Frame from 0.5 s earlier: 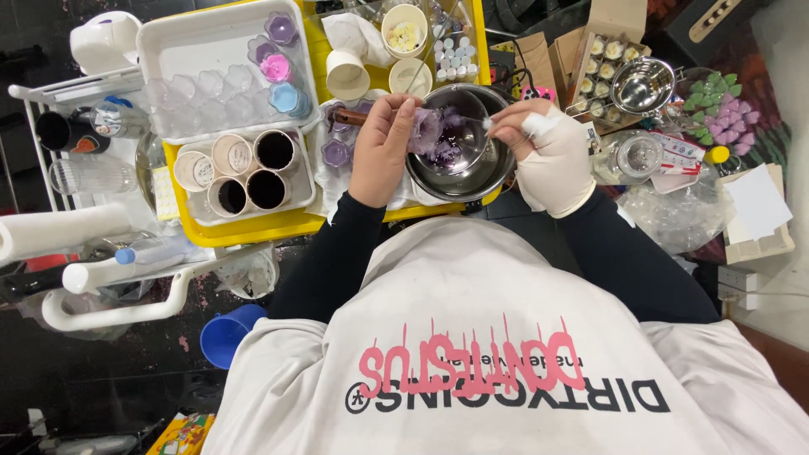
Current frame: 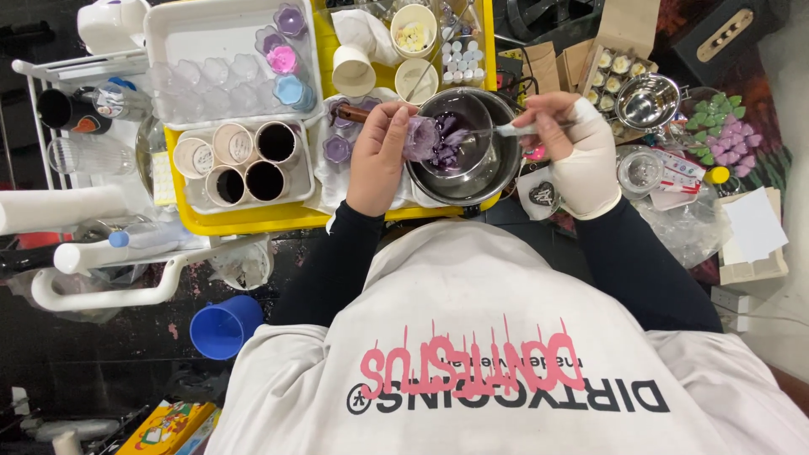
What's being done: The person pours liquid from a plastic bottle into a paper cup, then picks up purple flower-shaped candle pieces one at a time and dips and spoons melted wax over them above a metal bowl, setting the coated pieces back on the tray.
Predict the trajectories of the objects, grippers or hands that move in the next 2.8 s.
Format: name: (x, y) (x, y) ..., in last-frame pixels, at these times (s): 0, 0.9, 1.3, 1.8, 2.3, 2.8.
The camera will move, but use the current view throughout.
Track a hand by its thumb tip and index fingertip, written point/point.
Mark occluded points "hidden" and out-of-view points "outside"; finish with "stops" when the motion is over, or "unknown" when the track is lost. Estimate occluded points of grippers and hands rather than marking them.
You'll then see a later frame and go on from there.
metal spoon with pale handle: (490, 131) (480, 138) (481, 141) (485, 145) (483, 137) (471, 154)
left hand: (402, 116)/(414, 113) (388, 125)/(404, 123) (390, 129)/(405, 124) stops
right hand: (541, 117)/(531, 106) (513, 115)/(504, 103) (516, 115)/(507, 103) (520, 109)/(511, 98) (515, 119)/(508, 111) (528, 172)/(488, 164)

